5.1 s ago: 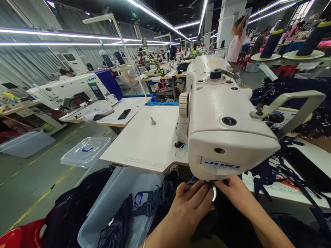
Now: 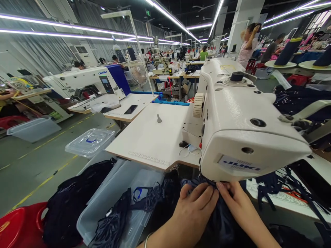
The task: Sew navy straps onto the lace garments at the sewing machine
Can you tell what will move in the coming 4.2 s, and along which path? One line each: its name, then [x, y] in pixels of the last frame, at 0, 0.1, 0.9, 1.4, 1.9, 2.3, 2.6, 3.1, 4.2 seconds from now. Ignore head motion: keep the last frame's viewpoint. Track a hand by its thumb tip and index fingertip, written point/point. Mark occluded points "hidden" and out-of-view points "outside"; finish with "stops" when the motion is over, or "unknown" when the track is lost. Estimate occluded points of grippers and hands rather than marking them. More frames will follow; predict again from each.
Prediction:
navy lace garment: [220, 217] [222, 216] [225, 213] [228, 208] [229, 209] [208, 189] [209, 188] [200, 184] [198, 182]
left hand: [211, 206]/[220, 192] [212, 204]/[218, 190] [215, 200]/[216, 186] [238, 235]/[219, 188] [220, 218]/[214, 193] [202, 202]/[212, 192] [205, 201]/[212, 194] [203, 199]/[213, 190] [204, 200]/[212, 189]
right hand: [219, 184]/[218, 180] [221, 182]/[220, 179] [227, 185]/[226, 187] unknown

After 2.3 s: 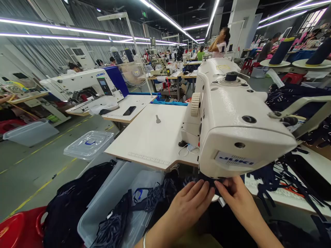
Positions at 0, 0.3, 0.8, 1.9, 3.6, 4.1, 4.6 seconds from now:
navy lace garment: [207, 187] [208, 186] [199, 182] [197, 181] hidden [169, 199] [203, 220]
right hand: [218, 182]/[221, 181] [224, 186]/[223, 185] [219, 181]/[213, 183] [218, 181]/[215, 186] unknown

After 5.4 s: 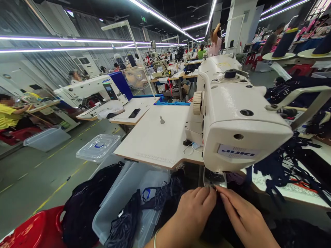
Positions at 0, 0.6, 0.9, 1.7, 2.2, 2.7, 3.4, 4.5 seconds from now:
navy lace garment: [217, 217] [225, 218] [222, 221] [210, 205] [205, 200] [206, 199] [205, 197] [209, 180]
left hand: [214, 202]/[217, 195] [221, 205]/[222, 202] [219, 207]/[216, 210] [222, 212]/[222, 212] [223, 216]/[221, 221] [222, 218]/[224, 212] [226, 216]/[223, 217] [214, 201]/[223, 191]
right hand: [222, 199]/[214, 186] [233, 194]/[227, 191] [228, 212]/[218, 206] [226, 208]/[221, 206] [227, 213]/[223, 207] [227, 217]/[231, 220] [232, 216]/[233, 223] [224, 172]/[221, 163]

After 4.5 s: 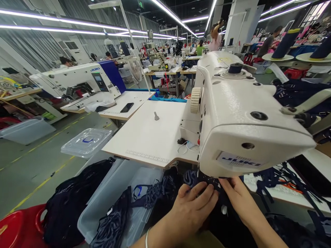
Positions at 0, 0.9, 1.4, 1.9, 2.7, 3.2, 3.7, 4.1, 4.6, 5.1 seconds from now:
navy lace garment: [203, 183] [198, 180] [199, 180] [193, 181] [209, 204] [206, 204] [169, 189] [163, 193] stops
navy lace garment: hidden hidden hidden hidden hidden outside [299, 247] outside [227, 229] [224, 232]
left hand: [207, 205]/[217, 195] [216, 200]/[215, 181] [214, 199]/[215, 182] [214, 199]/[212, 181] [194, 195]/[187, 178] [173, 181]/[171, 179] [162, 201]/[163, 202] [234, 232]/[242, 247] [207, 214]/[209, 230] [216, 235]/[207, 231]
right hand: [219, 175]/[215, 165] [213, 163]/[211, 165] [214, 164]/[210, 165] [212, 167]/[212, 169] [226, 187]/[216, 183] outside [291, 243]/[287, 243] outside [237, 219]/[237, 219] [209, 240]/[207, 234]

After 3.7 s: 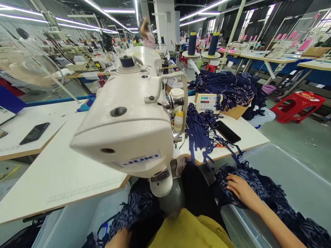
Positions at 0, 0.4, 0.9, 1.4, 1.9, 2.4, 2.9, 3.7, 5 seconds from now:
navy lace garment: [136, 209] [117, 227] stops
navy lace garment: [233, 185] [243, 199] [183, 216] [173, 227] [161, 239] [173, 219] [180, 219] [182, 210] [182, 201]
left hand: [132, 228]/[133, 228] [190, 212]/[201, 217] [166, 215]/[175, 225] [173, 232]/[166, 233] [160, 226]/[167, 236] [168, 209]/[160, 205] [165, 205]/[168, 191] [165, 208]/[168, 191] [167, 200]/[164, 182]
right hand: [230, 185]/[228, 187] [242, 189]/[239, 187] [191, 199]/[192, 198] [168, 242]/[167, 236] [172, 232]/[172, 241] [178, 208]/[179, 210] [171, 190]/[174, 189] [175, 180]/[174, 179] [170, 172]/[171, 178]

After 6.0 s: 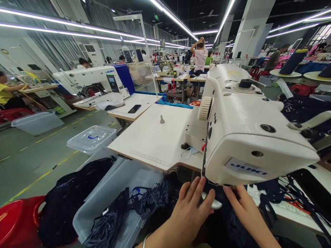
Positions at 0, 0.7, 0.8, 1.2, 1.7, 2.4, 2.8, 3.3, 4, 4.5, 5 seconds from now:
navy lace garment: [233, 222] [224, 222] [216, 218] [223, 230] [222, 228] [220, 223] [226, 222] [227, 226] [225, 220] [226, 223] [227, 226]
navy strap: hidden hidden hidden hidden hidden hidden hidden hidden [262, 172] [290, 159] [287, 194]
left hand: [212, 209]/[214, 191] [172, 183]/[179, 184] [164, 176]/[170, 176] [210, 216]/[219, 204] [206, 208]/[214, 195] [205, 207]/[213, 191] [199, 199]/[217, 190] [201, 202]/[214, 195] [218, 213]/[216, 193] [214, 207]/[221, 202] [211, 206]/[219, 203]
right hand: [225, 187]/[222, 187] [242, 212]/[238, 212] [229, 201]/[225, 201] [220, 189]/[220, 191] [222, 183]/[224, 188] [223, 182]/[221, 184] [264, 187]/[260, 190] [253, 174]/[253, 171] [256, 162]/[259, 169] [301, 147]/[297, 151] [280, 173]/[270, 170]

